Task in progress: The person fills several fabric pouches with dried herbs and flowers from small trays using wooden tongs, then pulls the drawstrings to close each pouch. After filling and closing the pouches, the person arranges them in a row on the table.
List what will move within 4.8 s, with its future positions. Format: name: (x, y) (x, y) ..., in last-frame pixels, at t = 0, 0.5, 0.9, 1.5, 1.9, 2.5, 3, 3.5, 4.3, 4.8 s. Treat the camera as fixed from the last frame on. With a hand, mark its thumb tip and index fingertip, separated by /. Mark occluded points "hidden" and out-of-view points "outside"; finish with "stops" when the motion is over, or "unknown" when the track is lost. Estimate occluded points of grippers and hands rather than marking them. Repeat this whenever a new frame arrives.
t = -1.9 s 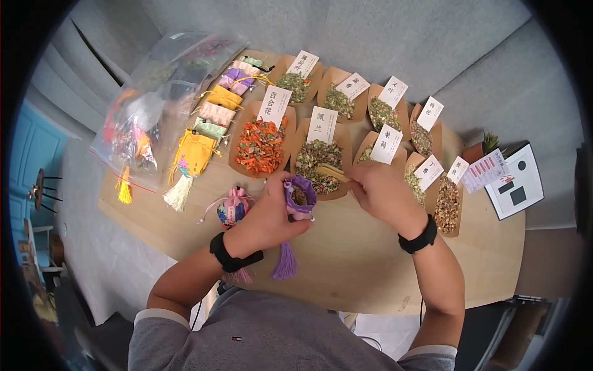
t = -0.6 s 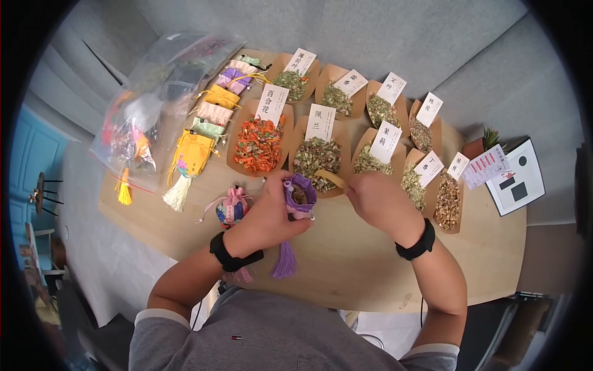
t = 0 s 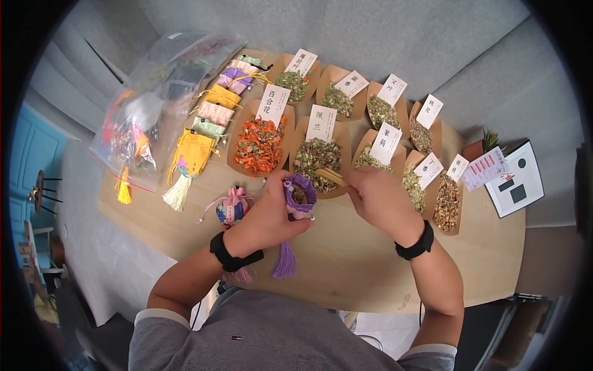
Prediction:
wooden tongs: (338, 179) (327, 192) (340, 190) (337, 174) (331, 167) (332, 177) (336, 175) (333, 189) (334, 187) (343, 172)
right hand: (354, 190)/(353, 185) (350, 202)/(350, 195) (358, 199)/(359, 197) (351, 184)/(354, 183) (341, 171)/(346, 171) (346, 185)/(345, 179) (353, 186)/(349, 180) (358, 194)/(350, 181) (348, 194)/(346, 189) (362, 181)/(356, 173)

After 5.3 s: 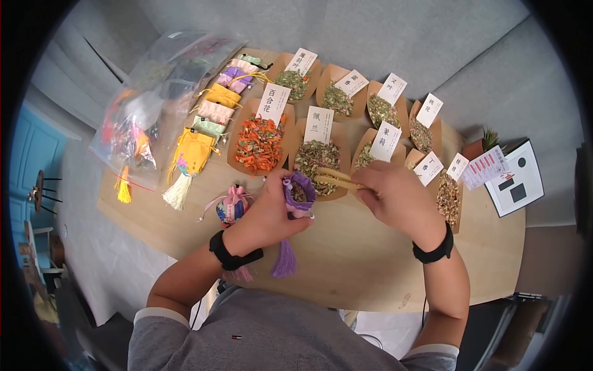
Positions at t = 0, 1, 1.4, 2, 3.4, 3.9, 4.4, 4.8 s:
wooden tongs: (345, 180) (331, 183) (339, 172) (347, 194) (330, 165) (340, 163) (350, 169) (338, 164)
right hand: (365, 193)/(361, 183) (348, 194)/(348, 192) (359, 185)/(354, 178) (367, 204)/(364, 199) (348, 176)/(349, 173) (362, 174)/(358, 170) (365, 183)/(361, 176) (352, 174)/(358, 174)

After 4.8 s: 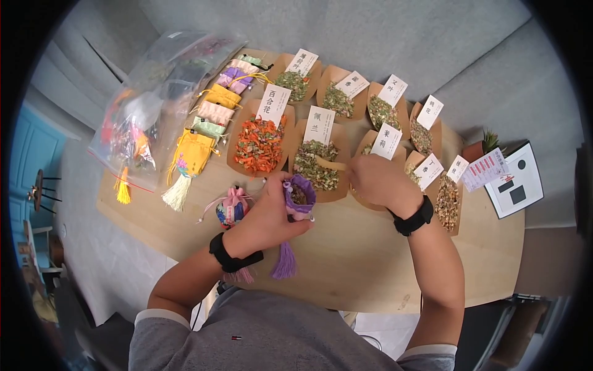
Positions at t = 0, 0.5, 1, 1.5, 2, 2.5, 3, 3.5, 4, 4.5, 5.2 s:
purple drawstring pouch with tassel: (299, 198) (299, 197) (298, 197) (299, 198) (299, 198) (298, 198) (297, 200) (293, 207) (288, 203) (292, 201) (296, 198)
wooden tongs: (338, 166) (332, 173) (342, 174) (348, 171) (331, 184) (338, 174) (324, 193) (334, 203) (330, 188) (332, 168) (340, 174)
right hand: (352, 176)/(358, 176) (344, 184)/(349, 180) (361, 185)/(366, 185) (360, 177)/(369, 182) (343, 190)/(350, 192) (355, 184)/(356, 182) (345, 201)/(351, 199) (360, 215)/(364, 205) (347, 199)/(351, 194) (349, 176)/(349, 175) (359, 186)/(366, 183)

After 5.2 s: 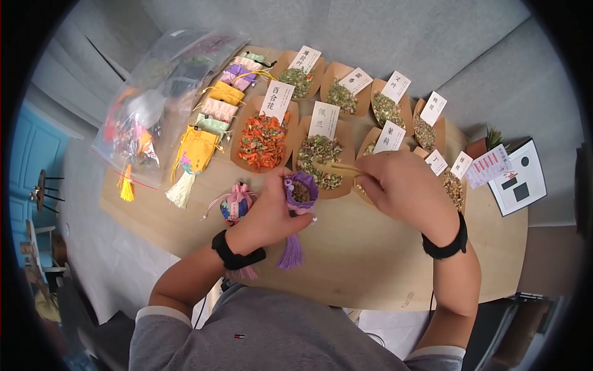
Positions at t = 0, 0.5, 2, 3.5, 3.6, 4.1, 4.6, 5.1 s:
wooden tongs: (345, 169) (330, 185) (346, 171) (331, 173) (331, 172) (342, 170) (342, 167) (331, 169)
right hand: (364, 181)/(370, 178) (356, 194)/(361, 188) (362, 182)/(366, 182) (343, 180)/(350, 180) (347, 179)/(351, 180) (355, 179)/(362, 177) (358, 179)/(364, 179) (344, 173)/(348, 174)

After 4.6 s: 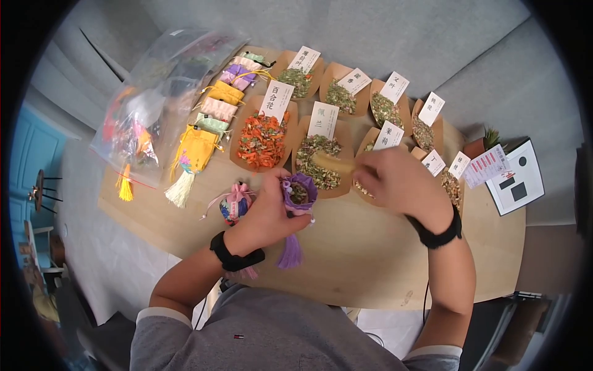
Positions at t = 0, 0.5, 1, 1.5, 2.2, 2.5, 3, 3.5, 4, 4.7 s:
purple drawstring pouch with tassel: (299, 195) (299, 195) (299, 195) (299, 193) (297, 196) (293, 191) (281, 210) (286, 212) (298, 213) (295, 200)
wooden tongs: (342, 166) (330, 168) (335, 167) (342, 173) (335, 176) (344, 186) (342, 174) (333, 177) (331, 174) (328, 196)
left hand: (309, 218)/(288, 178) (308, 217)/(289, 175) (308, 217)/(289, 175) (309, 216)/(289, 175) (306, 219)/(288, 176) (297, 214)/(276, 177) (283, 225)/(274, 190) (290, 230)/(286, 194) (301, 230)/(304, 197) (302, 213)/(293, 184)
right hand: (357, 178)/(363, 178) (344, 173)/(348, 173) (350, 174)/(350, 171) (363, 180)/(368, 176) (355, 188)/(363, 187) (361, 193)/(365, 186) (358, 182)/(363, 182) (347, 184)/(355, 187) (345, 185)/(351, 184) (348, 206)/(356, 203)

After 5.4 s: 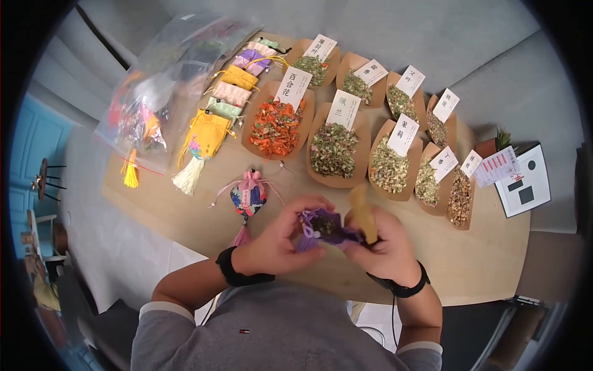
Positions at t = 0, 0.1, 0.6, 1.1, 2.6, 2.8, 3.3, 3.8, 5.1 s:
purple drawstring pouch with tassel: (324, 229) (316, 242) (298, 280) (304, 248) (325, 199) stops
wooden tongs: (363, 215) (343, 238) (318, 211) (344, 153) (344, 159) (351, 157) (355, 179) (348, 169) (366, 183)
left hand: (320, 250)/(324, 208) (314, 268)/(327, 223) (290, 295)/(309, 268) (303, 272)/(316, 237) (327, 220)/(336, 189) (328, 217)/(334, 185) (328, 211)/(333, 181) (327, 217)/(334, 183) (327, 218)/(334, 183)
right hand: (340, 247)/(343, 224) (334, 254)/(334, 234) (324, 220)/(326, 212) (352, 174)/(359, 165) (366, 170)/(360, 161) (371, 167)/(366, 160) (382, 189)/(375, 175) (365, 176)/(366, 174) (391, 201)/(383, 182)

